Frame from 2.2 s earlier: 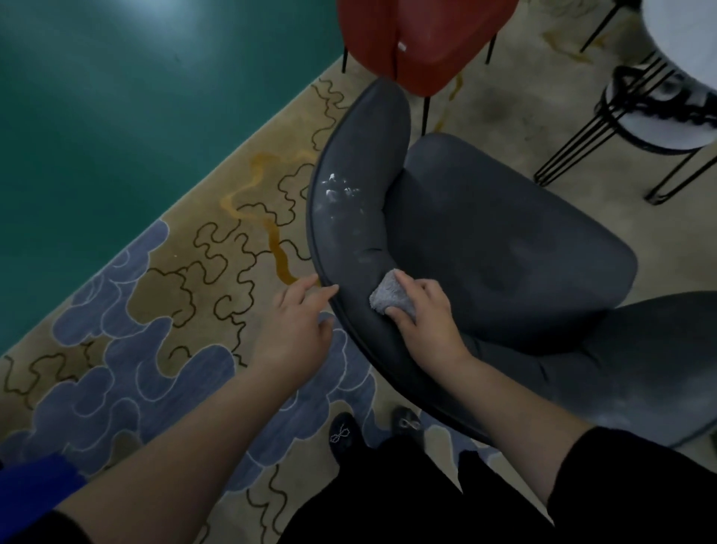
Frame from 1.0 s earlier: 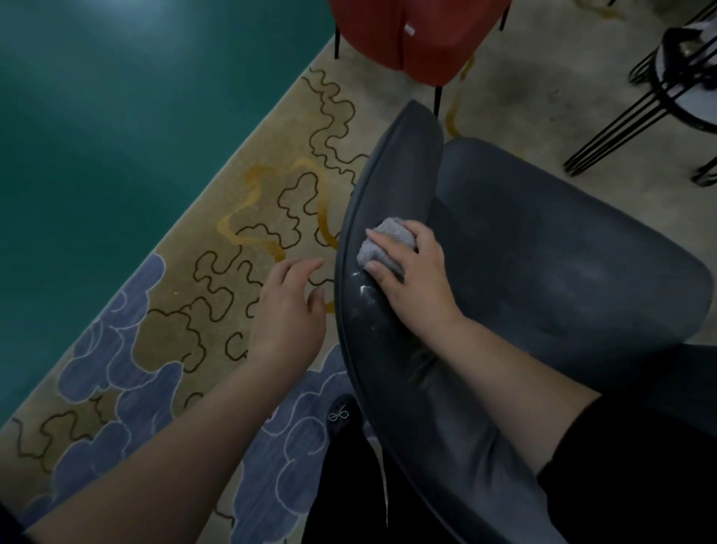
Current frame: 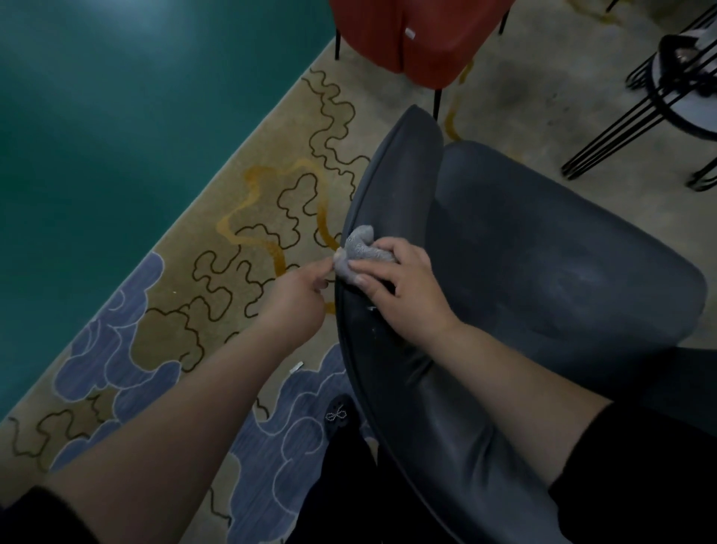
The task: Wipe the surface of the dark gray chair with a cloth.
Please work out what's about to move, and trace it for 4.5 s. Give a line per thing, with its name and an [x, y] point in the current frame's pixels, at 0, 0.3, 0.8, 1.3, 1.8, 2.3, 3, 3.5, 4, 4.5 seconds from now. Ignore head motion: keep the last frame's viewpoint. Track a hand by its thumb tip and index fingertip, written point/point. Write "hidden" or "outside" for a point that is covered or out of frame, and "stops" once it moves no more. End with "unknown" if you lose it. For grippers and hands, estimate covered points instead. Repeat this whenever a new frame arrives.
gray cleaning cloth: [361, 252] [358, 295] [370, 308] [453, 318] [416, 309] [388, 241] [418, 223] [448, 370] [516, 429] [665, 463]
left hand: [310, 292]/[339, 254] [318, 293]/[339, 247] [319, 282]/[338, 244] [343, 265]/[340, 242] [373, 300]/[337, 235] [381, 313]/[337, 236] [377, 309]/[338, 233] [379, 311]/[339, 236] [380, 302]/[362, 253] [526, 361]/[524, 334]
right hand: [356, 277]/[348, 265] [342, 320]/[347, 314] [353, 335]/[368, 316] [438, 312]/[450, 311] [399, 321]/[416, 312] [379, 247]/[385, 236] [424, 213]/[420, 202] [442, 344]/[435, 344] [520, 385]/[518, 388] [702, 429]/[687, 425]

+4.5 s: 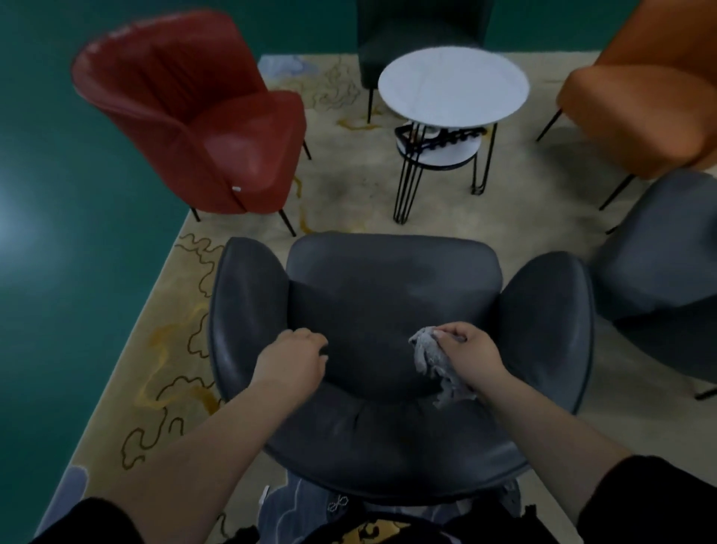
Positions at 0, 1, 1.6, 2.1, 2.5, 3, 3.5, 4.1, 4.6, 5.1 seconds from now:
gray cleaning cloth: [435, 361] [620, 274] [696, 192] [653, 151] [613, 114] [560, 68] [550, 34] [505, 0] [494, 4] [484, 15]
left hand: [325, 347]/[325, 334] [508, 309]/[494, 293] [592, 224]/[575, 215] [573, 191]/[555, 185] [536, 146]/[517, 134] [507, 97]/[489, 89] [491, 67]/[476, 64] outside [483, 5]/[485, 5] [477, 18]/[477, 22]
right hand: [435, 331]/[433, 334] [602, 265]/[610, 254] [674, 181]/[691, 184] [636, 145]/[645, 148] [596, 106]/[606, 104] [546, 62]/[550, 61] [539, 27]/[541, 27] outside outside [486, 15]/[473, 3]

